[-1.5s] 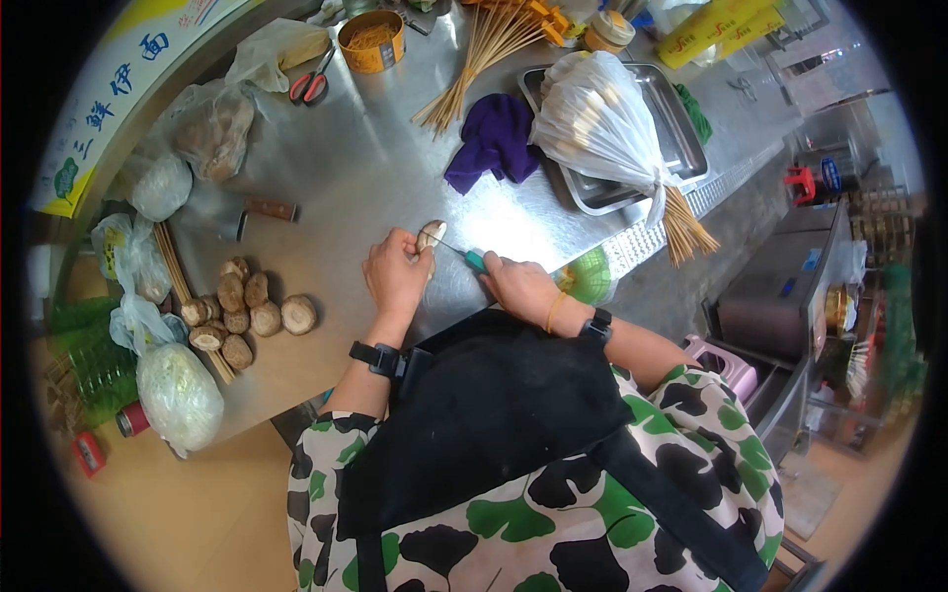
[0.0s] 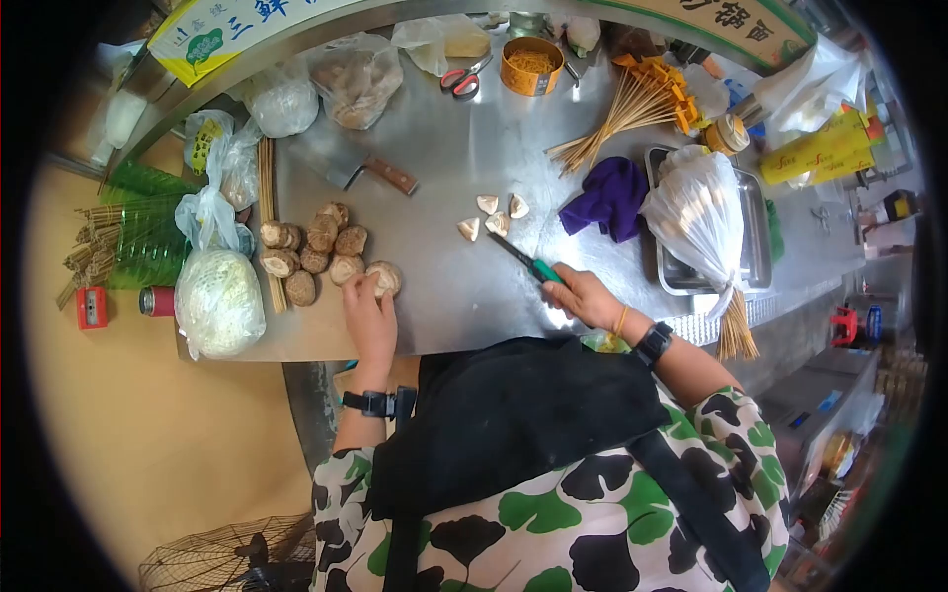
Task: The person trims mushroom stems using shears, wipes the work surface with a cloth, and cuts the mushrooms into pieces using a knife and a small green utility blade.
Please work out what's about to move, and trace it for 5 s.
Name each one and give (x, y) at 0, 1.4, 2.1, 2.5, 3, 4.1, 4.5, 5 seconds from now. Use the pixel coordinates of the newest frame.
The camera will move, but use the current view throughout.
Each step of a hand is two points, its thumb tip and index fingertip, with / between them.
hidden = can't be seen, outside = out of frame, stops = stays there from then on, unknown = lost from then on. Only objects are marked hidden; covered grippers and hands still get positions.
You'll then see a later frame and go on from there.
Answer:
green utility knife: (539, 268) (512, 294) (535, 302) (518, 309) (517, 309) (586, 310) (597, 308) (579, 306)
large shiitake mushroom: (382, 278) (484, 276) (482, 276) (479, 281) (478, 281) (479, 263) (519, 267) (494, 272)
left hand: (386, 295)/(377, 275) (481, 284)/(462, 265) (465, 292)/(456, 286) (466, 292)/(461, 290) (464, 291)/(461, 291) (472, 262)/(461, 246) (509, 251)/(504, 211) (487, 282)/(482, 262)
right hand: (545, 285)/(553, 294) (533, 315)/(538, 306) (548, 324)/(559, 315) (533, 329)/(544, 319) (532, 328)/(542, 320) (591, 333)/(599, 320) (600, 329)/(609, 321) (584, 327)/(592, 318)

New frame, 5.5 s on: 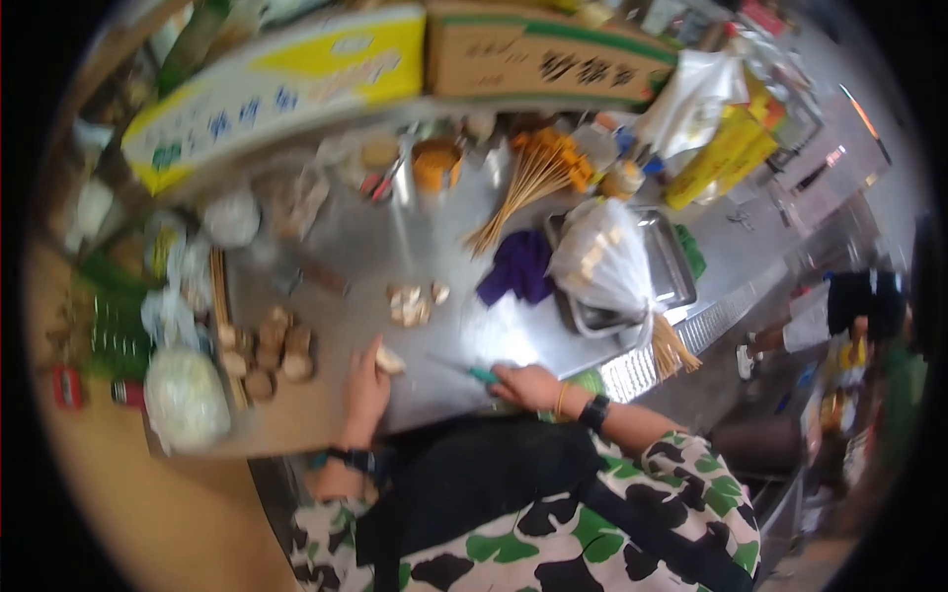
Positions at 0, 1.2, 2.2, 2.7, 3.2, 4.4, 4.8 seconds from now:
green utility knife: (481, 374) (434, 381) (475, 305) (427, 242) (453, 296) (429, 345) (425, 349)
large shiitake mushroom: (388, 360) (393, 371) (406, 320) (412, 273) (415, 280) stops
brown shiitake mushroom: (299, 340) (299, 340) (299, 340) (299, 340) (299, 341) (394, 341) (396, 342)
left hand: (378, 370)/(378, 340) (397, 389)/(383, 379) (416, 330)/(388, 303) (416, 291)/(397, 260) (305, 352)/(289, 332) (388, 346)/(378, 336) (388, 345)/(378, 338)
right hand: (493, 391)/(500, 379) (452, 395)/(460, 386) (472, 315)/(469, 316) (426, 248)/(425, 258) (457, 309)/(457, 313) (443, 360)/(453, 353) (443, 361)/(449, 355)

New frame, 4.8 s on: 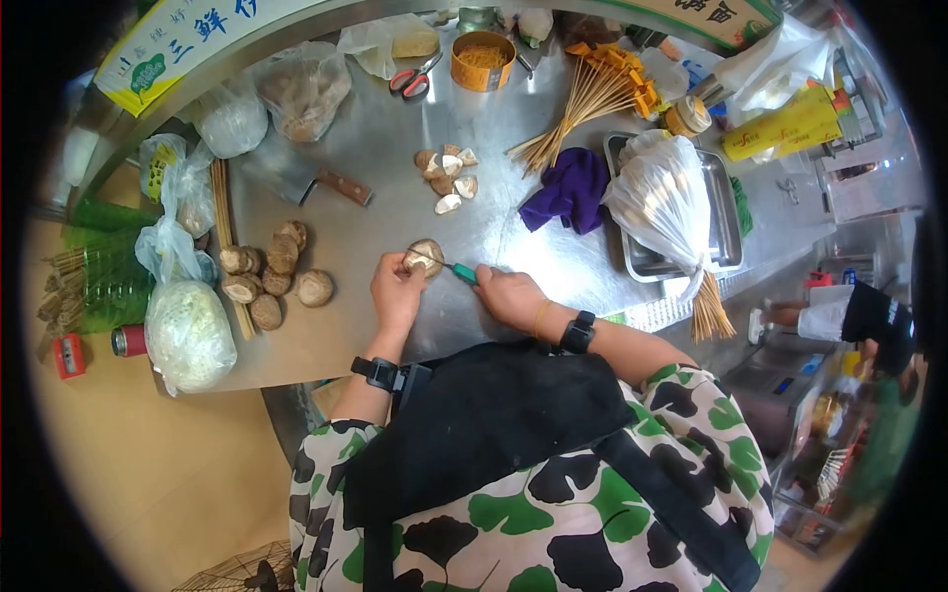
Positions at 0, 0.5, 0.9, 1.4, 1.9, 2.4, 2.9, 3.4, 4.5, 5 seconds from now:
green utility knife: (461, 272) (495, 282) (465, 300) (461, 294) (496, 304) (518, 293) (472, 265) (464, 261) (440, 230) (480, 148)
brown shiitake mushroom: (424, 258) (424, 261) (422, 274) (423, 273) (418, 274) (428, 248) (425, 245) (425, 247) (411, 237) (406, 183)
left hand: (419, 265)/(407, 256) (409, 269)/(401, 259) (410, 285)/(405, 287) (410, 285)/(405, 287) (398, 286)/(390, 279) (431, 258)/(422, 227) (424, 257)/(410, 240) (422, 259)/(406, 243) (414, 245)/(412, 226) (397, 202)/(392, 170)
right hand: (480, 287)/(487, 280) (508, 299)/(518, 292) (483, 319)/(494, 308) (485, 308)/(489, 301) (513, 321)/(521, 311) (529, 311)/(539, 302) (486, 285)/(497, 276) (478, 281)/(489, 273) (457, 254)/(453, 234) (475, 173)/(477, 158)

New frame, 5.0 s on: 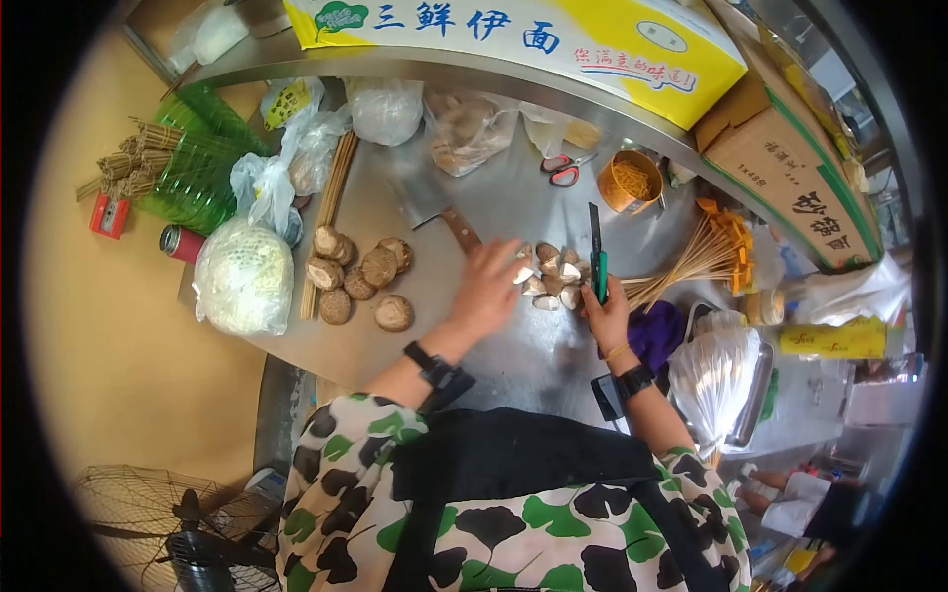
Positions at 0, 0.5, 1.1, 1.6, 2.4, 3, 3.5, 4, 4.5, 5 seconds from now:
green utility knife: (598, 269) (579, 325) (530, 361) (515, 356) (514, 358) (537, 385) (512, 380) (508, 381) (558, 386) (531, 360)
pale-bottomed shiitake mushroom: (324, 272) (325, 274) (492, 326) (489, 327) (489, 326) (480, 331) (478, 340) (480, 342) (501, 329) (492, 324)
left hand: (515, 288)/(525, 260) (312, 277)/(316, 255) (483, 325)/(475, 316) (484, 325)/(476, 319) (483, 326)/(474, 320) (466, 337)/(460, 329) (467, 351)/(462, 346) (462, 350)/(462, 342) (507, 344)/(496, 318) (483, 335)/(482, 322)
right hand: (583, 289)/(591, 276) (572, 352)/(578, 343) (534, 386)/(546, 381) (522, 378)/(533, 375) (519, 380)/(531, 377) (542, 409)/(553, 404) (521, 401)/(531, 396) (521, 404)/(529, 397) (557, 407)/(567, 403) (536, 384)/(546, 379)

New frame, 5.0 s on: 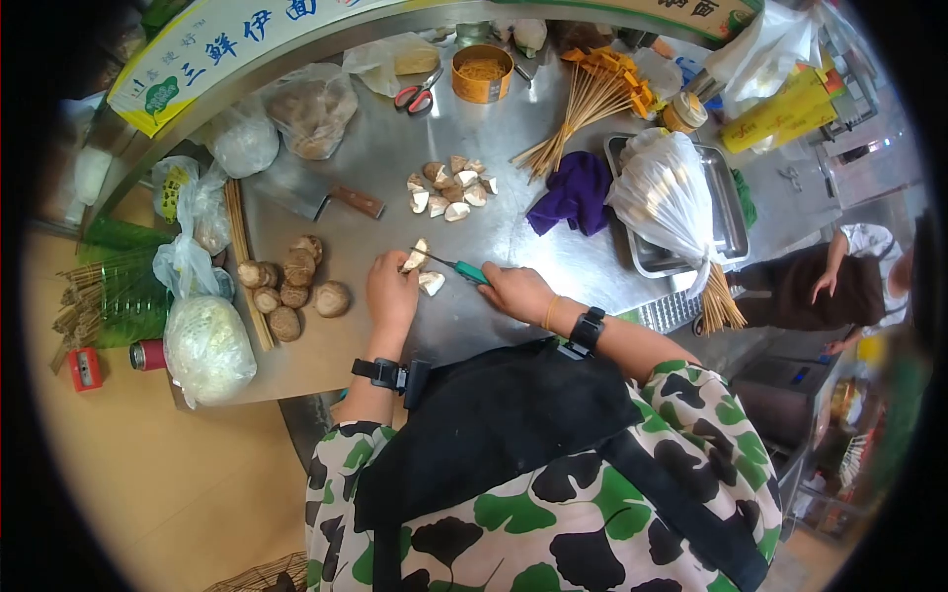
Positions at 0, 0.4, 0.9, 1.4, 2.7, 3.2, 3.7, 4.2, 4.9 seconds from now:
green utility knife: (467, 269) (453, 268) (466, 278) (532, 280) (538, 275) (480, 271) (453, 281) (462, 286) (461, 305)
round brown shiitake mushroom: (299, 266) (299, 266) (299, 266) (299, 266) (301, 256) (417, 267) (418, 268) (419, 269) (423, 287)
left hand: (412, 272)/(404, 260) (411, 272)/(404, 263) (412, 273)/(402, 257) (444, 265)/(435, 236) (303, 269)/(283, 252) (414, 269)/(404, 258) (414, 272)/(403, 265) (414, 274)/(397, 261) (408, 299)/(401, 300)
right hand: (483, 288)/(492, 279) (471, 284)/(480, 276) (488, 294)/(494, 286) (538, 303)/(548, 294) (541, 297)/(553, 296) (491, 294)/(502, 286) (469, 299)/(481, 290) (484, 301)/(489, 294) (480, 322)/(489, 311)

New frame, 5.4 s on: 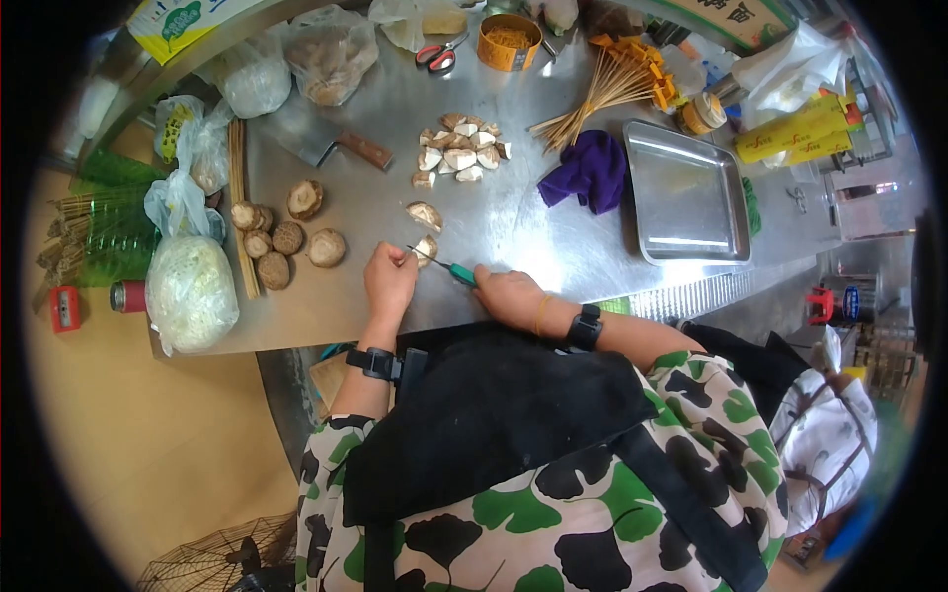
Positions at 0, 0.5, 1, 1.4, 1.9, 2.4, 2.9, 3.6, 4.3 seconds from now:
green utility knife: (459, 272) (523, 286) (548, 285) (531, 262) (471, 243) (464, 247) (483, 213) (475, 244) (469, 243)
round brown shiitake mushroom: (424, 247) (432, 235) (430, 216) (427, 217) (425, 219) (426, 219) (418, 168) hidden hidden
thick-stemmed shiitake mushroom: (305, 198) (305, 198) (305, 198) (305, 198) (305, 198) (305, 198) (305, 198) (304, 196) (423, 241)
left hand: (408, 255)/(400, 258) (442, 261)/(434, 236) (432, 169)/(418, 152) (426, 228)/(418, 204) (425, 235)/(410, 216) (425, 236)/(409, 218) (423, 182)/(401, 156) (301, 211)/(285, 192) (417, 247)/(402, 231)
right hand: (478, 291)/(485, 283) (539, 306)/(548, 295) (557, 306)/(568, 298) (540, 285)/(550, 275) (487, 263)/(497, 256) (481, 266)/(490, 259) (496, 236)/(507, 229) (488, 263)/(497, 252) (482, 263)/(492, 252)

